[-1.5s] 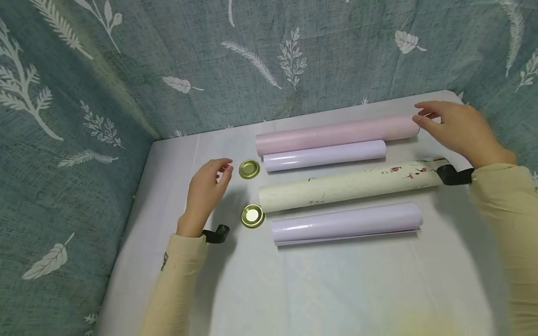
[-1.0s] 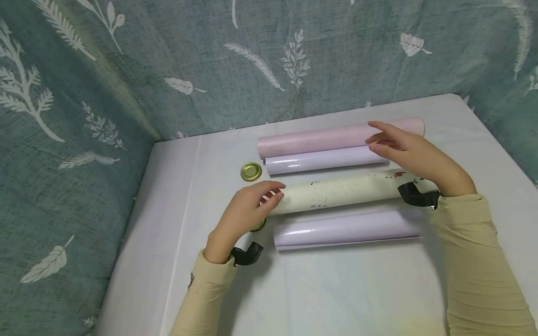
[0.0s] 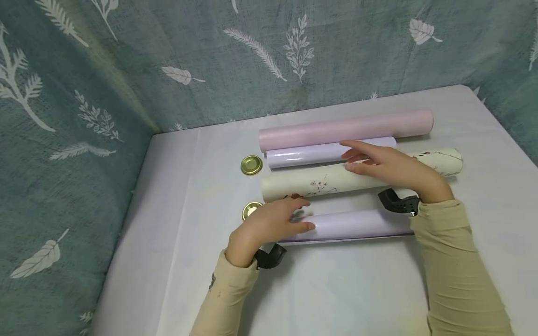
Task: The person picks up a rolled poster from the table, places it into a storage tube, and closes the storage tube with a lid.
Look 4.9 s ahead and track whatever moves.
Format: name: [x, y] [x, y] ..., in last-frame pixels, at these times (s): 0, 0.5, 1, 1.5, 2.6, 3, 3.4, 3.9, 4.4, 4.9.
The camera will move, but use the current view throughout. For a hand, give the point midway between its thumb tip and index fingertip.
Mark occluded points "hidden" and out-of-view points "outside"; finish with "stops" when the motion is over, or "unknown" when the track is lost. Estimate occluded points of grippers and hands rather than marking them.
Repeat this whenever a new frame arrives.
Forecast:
lavender rolled poster: [351, 225] [350, 226] [334, 205] [307, 203] [270, 203] [251, 204] [231, 203] [233, 204] [232, 206] [214, 192]
cream floral storage tube: [361, 176] [360, 172] [360, 173] [360, 173] [359, 169] [361, 171] [365, 175] [367, 175] [370, 172] [371, 170]
left hand: [304, 216] [302, 231] [287, 212] [255, 207] [214, 185] [195, 179] [178, 182] [182, 184] [182, 185] [163, 185]
right hand: [337, 155] [332, 161] [331, 165] [325, 178] [324, 166] [315, 173] [317, 179] [317, 182] [320, 178] [321, 174]

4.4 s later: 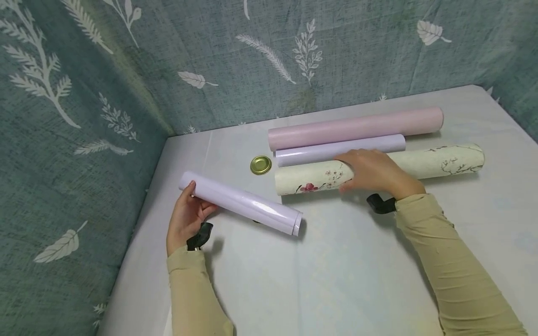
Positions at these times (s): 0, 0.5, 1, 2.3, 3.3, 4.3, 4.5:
lavender rolled poster: [241, 203] [224, 190] [215, 177] [217, 182] stops
left hand: [194, 182] [176, 182] [168, 186] [171, 183] [179, 182] stops

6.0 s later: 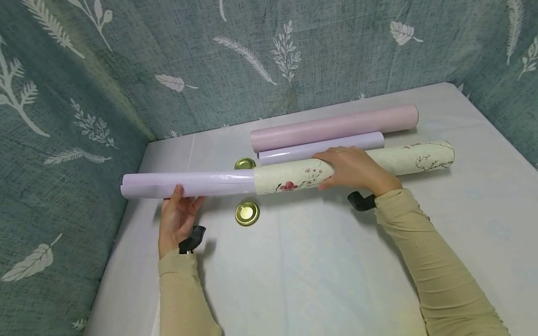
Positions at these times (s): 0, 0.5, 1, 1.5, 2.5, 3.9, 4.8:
lavender rolled poster: [191, 184] [193, 185] [196, 185] [206, 183] [211, 184] [218, 184] [222, 185]
left hand: [177, 183] [180, 183] [175, 181] [182, 180] [171, 181] [165, 181] [172, 180]

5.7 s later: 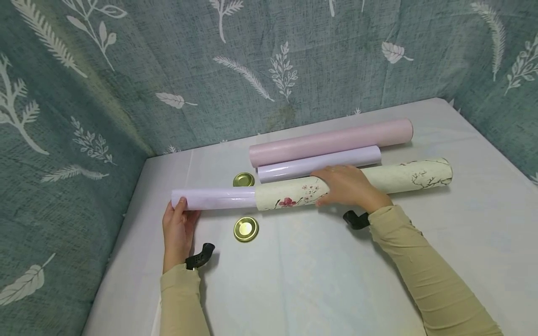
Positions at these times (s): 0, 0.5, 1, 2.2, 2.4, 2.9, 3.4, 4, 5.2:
left hand: [179, 194] [179, 194] [180, 195] [194, 194] [194, 195] [193, 194] [196, 196] [197, 197] [200, 193]

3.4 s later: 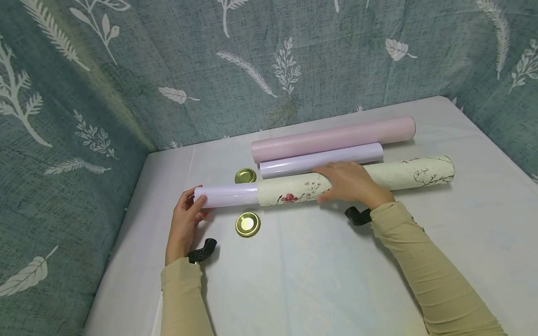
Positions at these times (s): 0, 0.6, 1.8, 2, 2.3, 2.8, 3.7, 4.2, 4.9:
left hand: [198, 191] [199, 192] [202, 188] [202, 188] [202, 188] [203, 189] [209, 190] stops

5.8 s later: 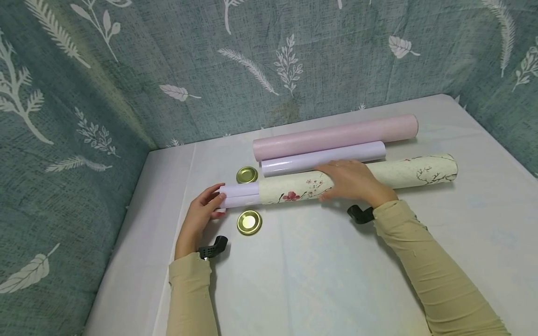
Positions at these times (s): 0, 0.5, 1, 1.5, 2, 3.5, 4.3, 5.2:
left hand: [218, 189] [221, 190] [222, 191] [224, 191] [226, 191] [233, 190] [235, 190] [237, 189]

